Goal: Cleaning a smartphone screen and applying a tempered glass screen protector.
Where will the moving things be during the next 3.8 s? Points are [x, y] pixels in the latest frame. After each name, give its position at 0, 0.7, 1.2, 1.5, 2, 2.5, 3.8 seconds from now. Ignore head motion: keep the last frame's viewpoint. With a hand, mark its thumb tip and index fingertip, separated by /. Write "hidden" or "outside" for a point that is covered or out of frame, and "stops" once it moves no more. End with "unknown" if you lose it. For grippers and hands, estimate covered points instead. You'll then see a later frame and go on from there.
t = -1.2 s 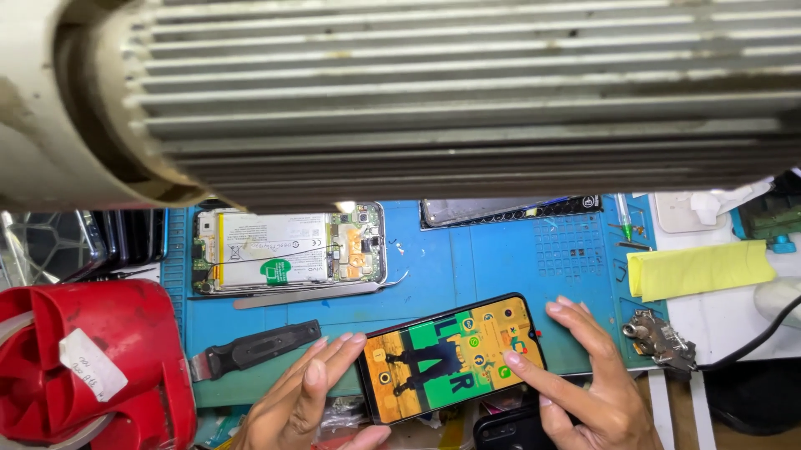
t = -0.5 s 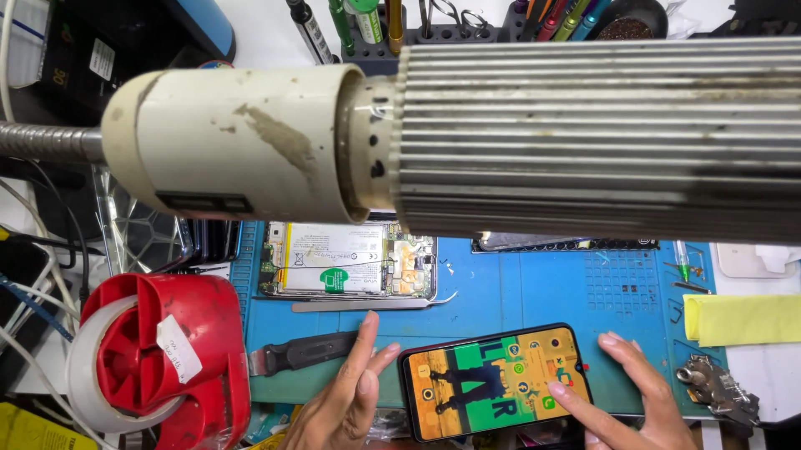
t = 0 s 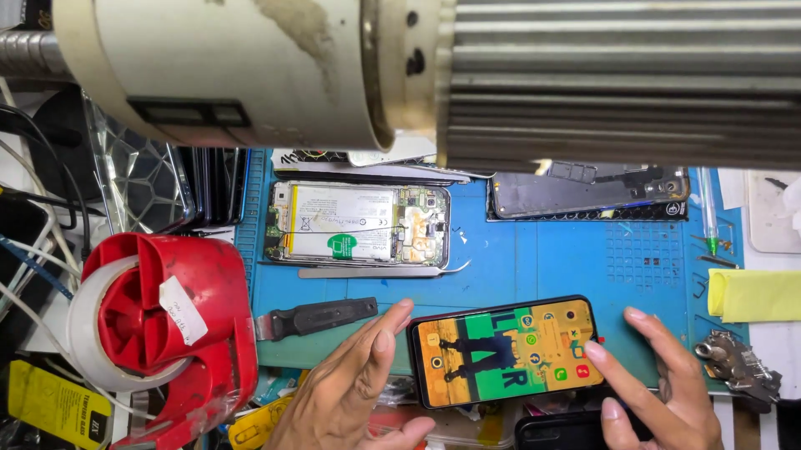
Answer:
left hand: [431, 422]/[388, 327] [428, 406]/[445, 328] [420, 391]/[486, 334] [423, 419]/[453, 308] [435, 418]/[419, 292] [427, 408]/[432, 271] [430, 418]/[442, 261]
right hand: [620, 390]/[591, 350] [581, 401]/[629, 331] [585, 406]/[624, 330] [582, 406]/[620, 331] [579, 406]/[618, 332] [576, 406]/[613, 334] [568, 406]/[553, 348]

